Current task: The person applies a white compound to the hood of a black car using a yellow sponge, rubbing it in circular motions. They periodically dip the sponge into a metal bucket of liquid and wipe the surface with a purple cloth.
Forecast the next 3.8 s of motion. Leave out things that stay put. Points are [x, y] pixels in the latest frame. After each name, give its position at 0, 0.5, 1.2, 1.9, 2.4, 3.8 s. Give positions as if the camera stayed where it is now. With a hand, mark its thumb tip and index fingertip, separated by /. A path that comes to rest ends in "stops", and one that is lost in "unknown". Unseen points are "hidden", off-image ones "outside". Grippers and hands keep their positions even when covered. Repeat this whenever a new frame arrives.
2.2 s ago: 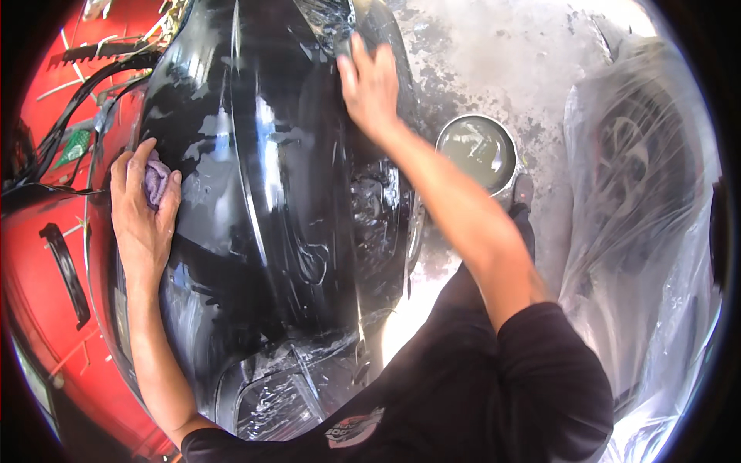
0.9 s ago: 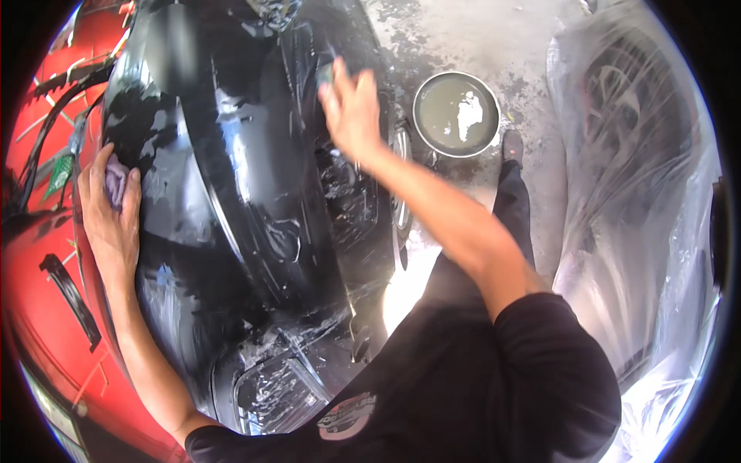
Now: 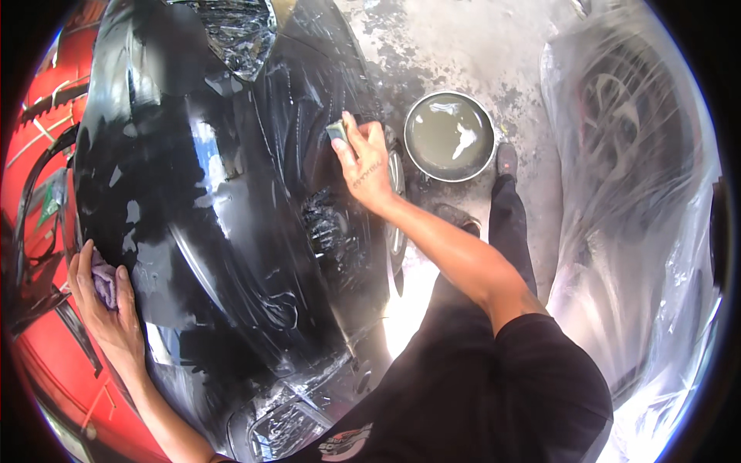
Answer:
small gray-green sanding sponge: [338, 132] [331, 59] [316, 127] [290, 84] [283, 111] [372, 123]
purple cloth: [104, 282] [104, 284] [106, 285] [108, 281] [108, 283] [87, 260]
left hand: [112, 268]/[87, 241] [113, 269]/[87, 240] [116, 272]/[89, 243] [119, 268]/[92, 240] [117, 270]/[89, 241] [98, 247]/[78, 220]
right hand: [335, 134]/[345, 106] [330, 85]/[339, 62] [316, 144]/[320, 115] [290, 93]/[300, 59] [284, 115]/[289, 79] [371, 139]/[382, 119]

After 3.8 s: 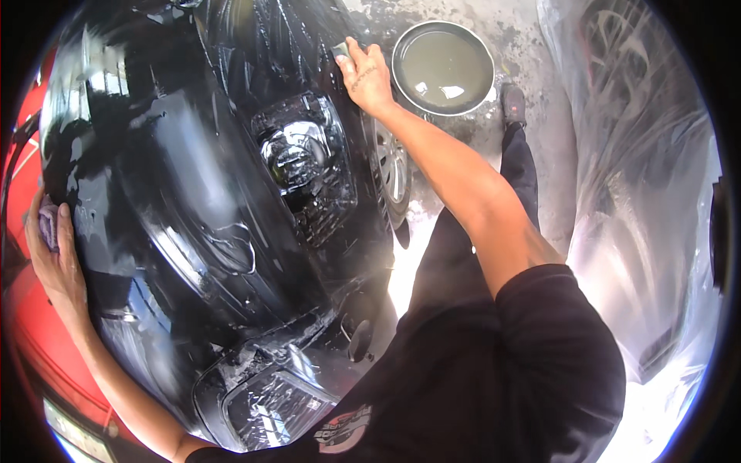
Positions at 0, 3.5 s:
small gray-green sanding sponge: [342, 51] [363, 114]
purple cloth: [49, 223] [32, 216]
left hand: [57, 207]/[42, 187] [51, 215]/[34, 204]
right hand: [342, 67]/[352, 46] [362, 132]/[372, 110]

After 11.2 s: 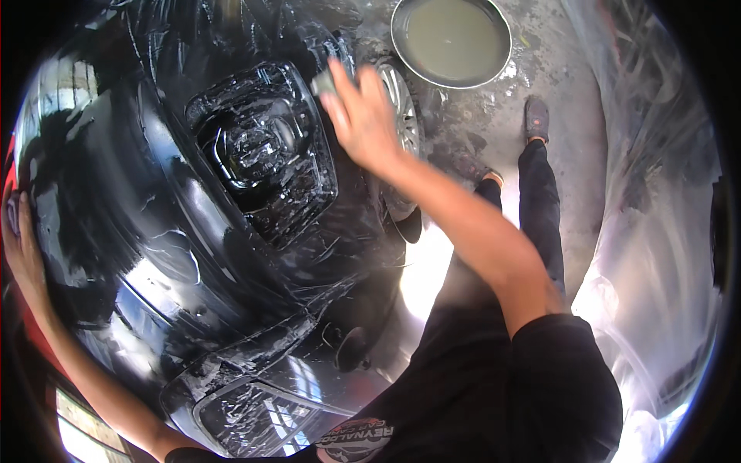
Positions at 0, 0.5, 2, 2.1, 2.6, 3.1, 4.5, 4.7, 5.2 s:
small gray-green sanding sponge: [324, 83] [299, 18] [319, 70] [302, 30] outside outside outside [187, 38] [150, 14]
purple cloth: hidden [15, 214] [25, 228] [24, 227] [23, 223] [23, 217] [26, 214] stops
right hand: [330, 105]/[337, 69] [305, 46]/[315, 14] [315, 76]/[324, 41] [302, 42]/[311, 12] outside outside outside [189, 49]/[185, 7] [158, 30]/outside

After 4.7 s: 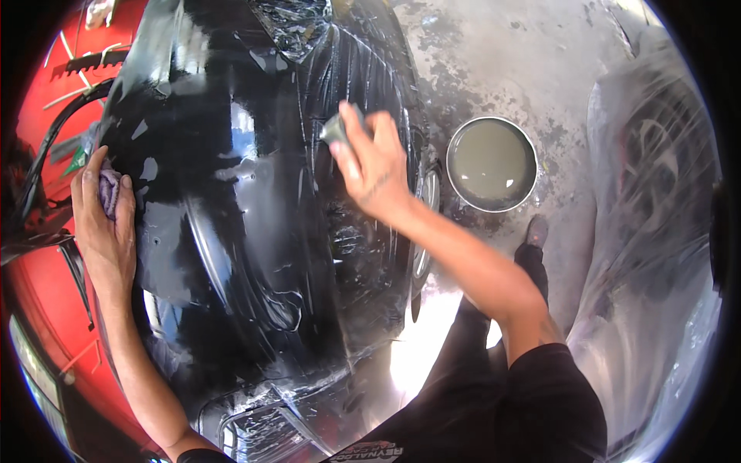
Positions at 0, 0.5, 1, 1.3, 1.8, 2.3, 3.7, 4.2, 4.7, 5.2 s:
small gray-green sanding sponge: [336, 128] [314, 84] [314, 48] [317, 126] [333, 46] [338, 30] [426, 279] [437, 295] [405, 268] [396, 296]
purple cloth: [109, 190] [109, 184] [107, 181] [105, 181] [111, 171] [112, 176] hidden [249, 321] [180, 401] [174, 395]
right hand: [333, 137]/[343, 97] [316, 105]/[327, 64] [312, 77]/[324, 38] [319, 143]/[326, 104] [327, 77]/[340, 42] [329, 61]/[341, 32] [417, 287]/[434, 260] [435, 304]/[444, 283] [403, 276]/[418, 250] [391, 302]/[407, 286]

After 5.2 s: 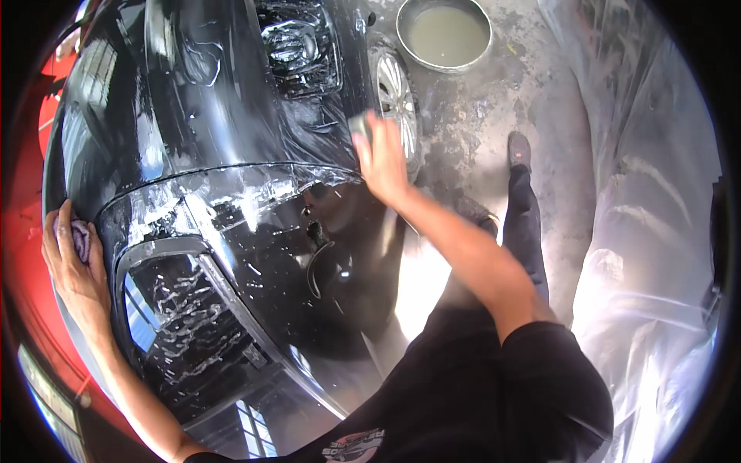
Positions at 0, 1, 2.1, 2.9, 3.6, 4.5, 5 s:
small gray-green sanding sponge: [360, 124] [375, 62] [361, 137] [349, 87] [356, 58] [340, 80] [327, 138]
purple cloth: [81, 240] [71, 230] [75, 235] [78, 228] [72, 217] [76, 222] [80, 223]
left hand: [80, 231]/[63, 201] [73, 213]/[60, 186] [76, 219]/[62, 193] [80, 213]/[65, 186] [75, 207]/[62, 181] [80, 208]/[65, 179] [82, 215]/[65, 185]
right hand: [355, 134]/[369, 110] [374, 84]/[386, 70] [357, 141]/[372, 116] [348, 99]/[360, 78] [351, 82]/[364, 59] [341, 94]/[354, 74] [324, 143]/[336, 120]

